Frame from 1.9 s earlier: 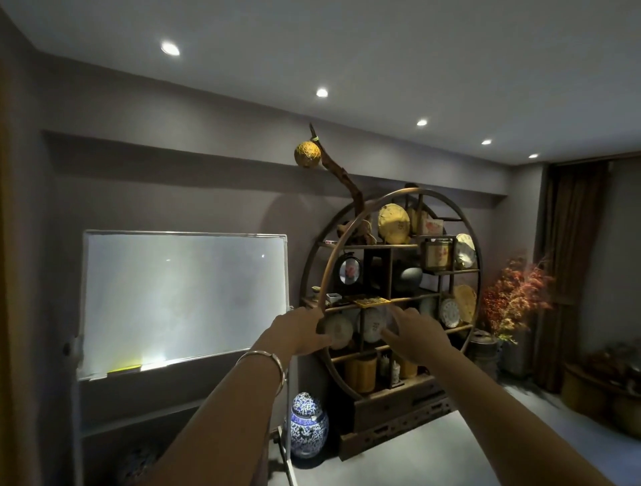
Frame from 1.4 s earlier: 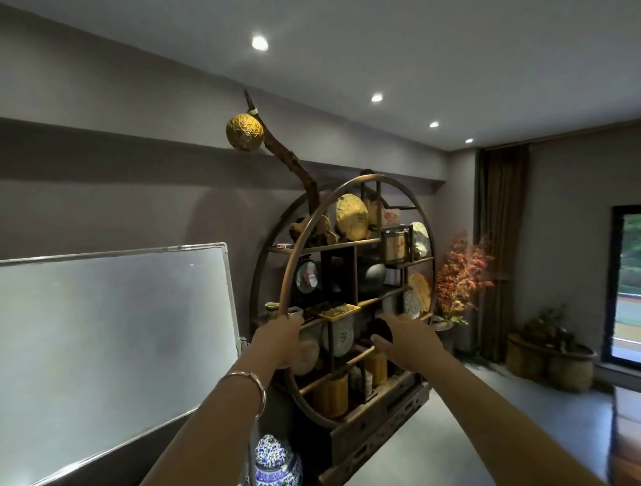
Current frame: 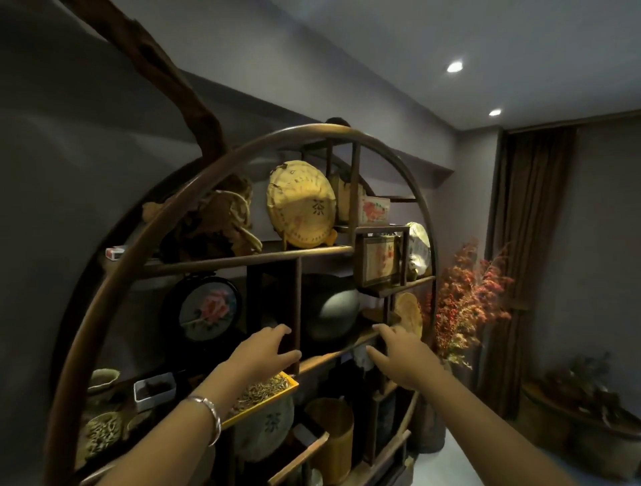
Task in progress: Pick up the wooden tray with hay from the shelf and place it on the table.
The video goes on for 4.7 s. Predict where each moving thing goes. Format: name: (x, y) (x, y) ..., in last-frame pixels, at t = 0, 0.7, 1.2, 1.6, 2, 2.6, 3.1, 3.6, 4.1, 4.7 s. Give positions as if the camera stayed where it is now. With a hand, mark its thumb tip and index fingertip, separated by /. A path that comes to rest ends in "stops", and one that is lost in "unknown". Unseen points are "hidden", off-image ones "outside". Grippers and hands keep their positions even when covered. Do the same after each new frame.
square wooden tray with a notched corner: (255, 397) (255, 397) (247, 384) (247, 385) (246, 380) outside hidden hidden hidden hidden
pile of hay-like dried tea leaves: (257, 392) (257, 392) (248, 383) (248, 384) (247, 379) outside hidden hidden hidden hidden
left hand: (300, 351)/(290, 326) (195, 417)/(195, 423) (211, 410)/(217, 417) (210, 412)/(220, 418) (206, 414)/(217, 419) outside unknown
right hand: (366, 345)/(372, 320) (299, 364)/(297, 367) (289, 370)/(286, 377) (287, 373)/(285, 378) (287, 366)/(287, 368) (228, 443)/(231, 445) outside unknown

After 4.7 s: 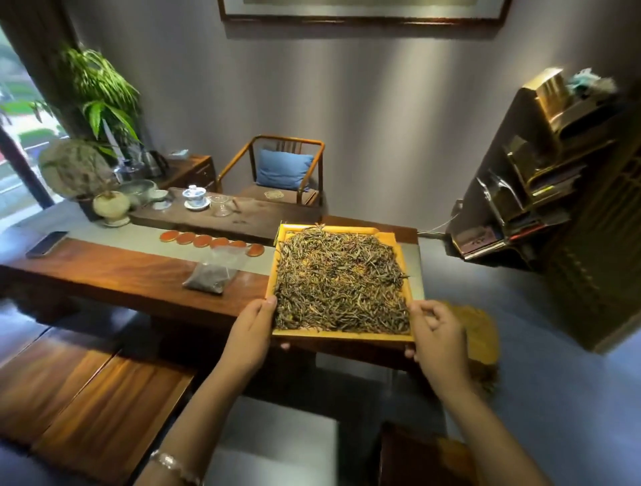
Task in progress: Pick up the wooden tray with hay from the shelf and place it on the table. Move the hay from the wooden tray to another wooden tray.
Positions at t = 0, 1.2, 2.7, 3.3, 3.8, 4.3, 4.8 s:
square wooden tray with a notched corner: (340, 282) (331, 248) (334, 275) (333, 280) (336, 280) (337, 277) (332, 280)
pile of hay-like dried tea leaves: (340, 282) (331, 247) (333, 275) (333, 276) (334, 279) (336, 279) (341, 284)
left hand: (271, 297)/(283, 313) (302, 267)/(303, 264) (306, 283)/(302, 283) (302, 291)/(302, 287) (308, 289)/(306, 286) (311, 286)/(308, 285) (305, 291)/(302, 284)
right hand: (412, 305)/(406, 309) (365, 260)/(361, 267) (373, 274)/(367, 267) (358, 297)/(349, 281) (378, 281)/(369, 274) (316, 268)/(316, 251) (336, 278)/(340, 266)

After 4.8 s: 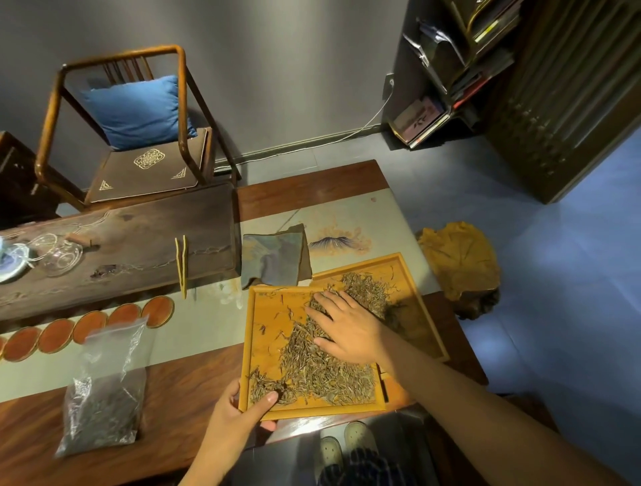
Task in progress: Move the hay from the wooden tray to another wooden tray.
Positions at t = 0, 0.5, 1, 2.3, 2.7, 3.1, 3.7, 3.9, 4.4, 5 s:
pile of hay-like dried tea leaves: (330, 356) (334, 352) (338, 340) (363, 315) (362, 303) (362, 296) (369, 301) stops
left hand: (277, 399)/(266, 382) (276, 398)/(268, 383) (281, 396)/(271, 380) (279, 396)/(270, 382) (280, 403)/(269, 384) (271, 396)/(266, 383) (265, 382)/(273, 375) (266, 380)/(274, 373) (261, 380)/(266, 375) (260, 379)/(262, 379)
right hand: (314, 336)/(309, 303) (356, 321)/(352, 294) (338, 380)/(319, 349) (359, 361)/(336, 340) (364, 329)/(355, 324) (375, 320)/(360, 311) (289, 433)/(267, 395) (291, 433)/(272, 390) (351, 352)/(342, 315) (355, 384)/(345, 338)

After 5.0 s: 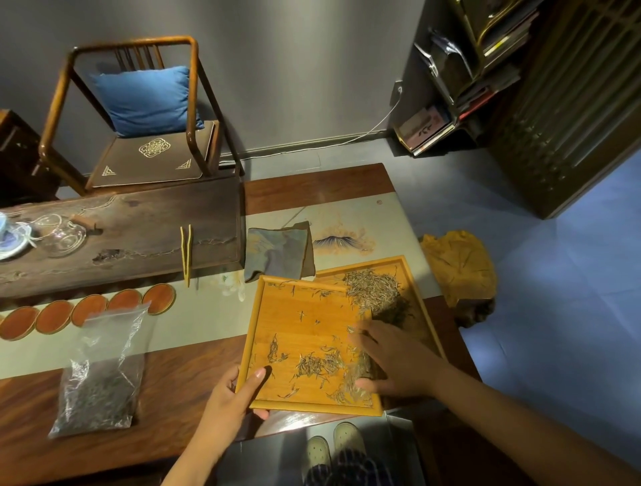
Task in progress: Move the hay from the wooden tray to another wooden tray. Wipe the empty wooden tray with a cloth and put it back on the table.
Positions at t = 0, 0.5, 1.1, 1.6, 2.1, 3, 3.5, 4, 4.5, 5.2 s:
square wooden tray with a notched corner: (311, 345) (315, 345) (312, 348) (307, 348) (310, 347) (305, 330) (309, 331) (337, 343) (332, 328) (325, 325)
pile of hay-like dried tea leaves: (377, 296) (369, 292) (376, 286) (371, 283) (373, 281) (385, 290) stops
gray cloth: (277, 253) (277, 253) (277, 253) (277, 253) (277, 253) (270, 249) (285, 224) (355, 256) (285, 341) (307, 330)
left hand: (262, 370)/(263, 370) (264, 370)/(267, 370) (262, 375)/(262, 371) (256, 376)/(257, 377) (259, 371)/(263, 370) (262, 340)/(260, 346) (261, 342)/(265, 348) (258, 341)/(285, 366) (255, 338)/(280, 342) (254, 339)/(284, 353)
right hand: (356, 380)/(348, 335) (371, 316)/(365, 302) (363, 317)/(356, 308) (364, 313)/(361, 302) (374, 298)/(370, 296) (279, 258)/(275, 230) (298, 218)/(294, 207) (337, 260)/(355, 245) (278, 343)/(286, 298) (301, 342)/(302, 325)

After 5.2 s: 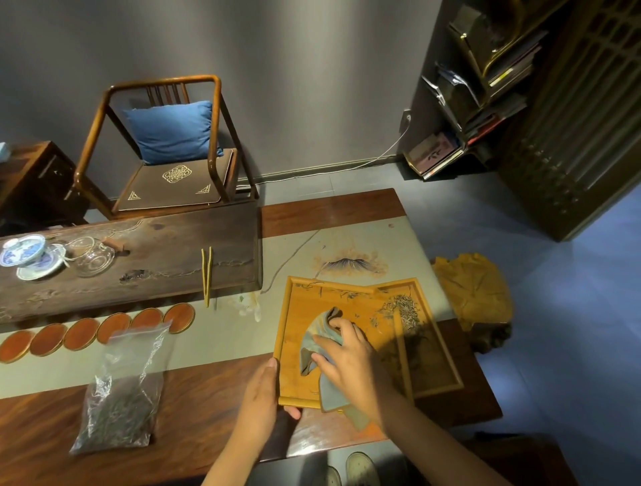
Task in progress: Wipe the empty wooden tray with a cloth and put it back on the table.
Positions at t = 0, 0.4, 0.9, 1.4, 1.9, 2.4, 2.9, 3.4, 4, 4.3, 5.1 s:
square wooden tray with a notched corner: (340, 346) (336, 360) (344, 356) (345, 365) (335, 355) (338, 345) (335, 342) (335, 338) (334, 350) (335, 361) (326, 352)
gray cloth: (322, 351) (358, 331) (302, 344) (323, 329) (363, 322) (297, 349) (343, 327) (386, 363) (392, 357) (393, 340) (375, 374)
left hand: (271, 359)/(301, 373) (266, 370)/(290, 393) (274, 367)/(299, 384) (275, 375)/(302, 387) (261, 368)/(288, 377) (266, 357)/(295, 369) (265, 355)/(289, 384) (264, 349)/(290, 377) (264, 354)/(283, 387) (261, 359)/(280, 394) (253, 358)/(272, 389)
right hand: (317, 362)/(318, 345) (359, 328)/(358, 321) (299, 318)/(300, 310) (321, 309)/(325, 303) (360, 312)/(359, 308) (289, 334)/(289, 323) (337, 316)/(336, 309) (382, 364)/(374, 357) (390, 354)/(390, 351) (388, 333)/(386, 328) (373, 370)/(371, 365)

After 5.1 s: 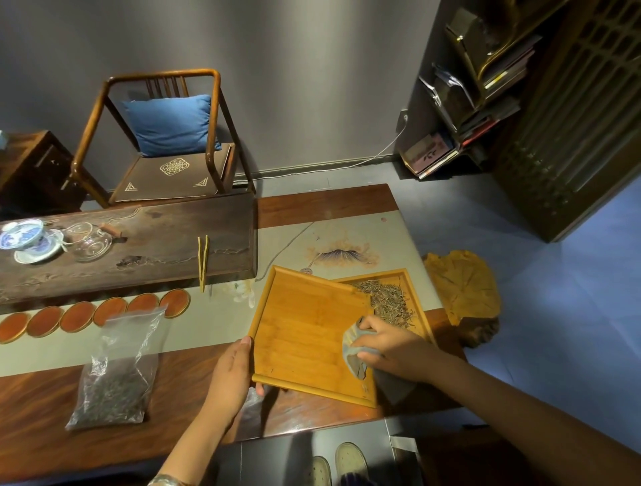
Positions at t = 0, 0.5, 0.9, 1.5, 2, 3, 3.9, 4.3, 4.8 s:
square wooden tray with a notched corner: (317, 334) (318, 341) (314, 328) (315, 331) (314, 335) (312, 334) (220, 267) (220, 267) (212, 286)
gray cloth: (362, 353) (378, 314) (369, 352) (374, 359) (374, 312) (368, 299) (307, 239) (302, 245) (286, 247)
left hand: (246, 337)/(263, 367) (246, 340)/(264, 371) (242, 332)/(261, 364) (245, 333)/(262, 365) (242, 335)/(258, 367) (236, 337)/(254, 370) (144, 305)/(180, 318) (143, 304)/(179, 312) (133, 305)/(165, 323)
right hand: (361, 350)/(359, 347) (374, 307)/(373, 302) (368, 353)/(367, 357) (371, 361)/(373, 359) (370, 304)/(371, 302) (366, 290)/(366, 285) (311, 222)/(319, 227) (305, 225)/(308, 231) (268, 251)/(264, 271)

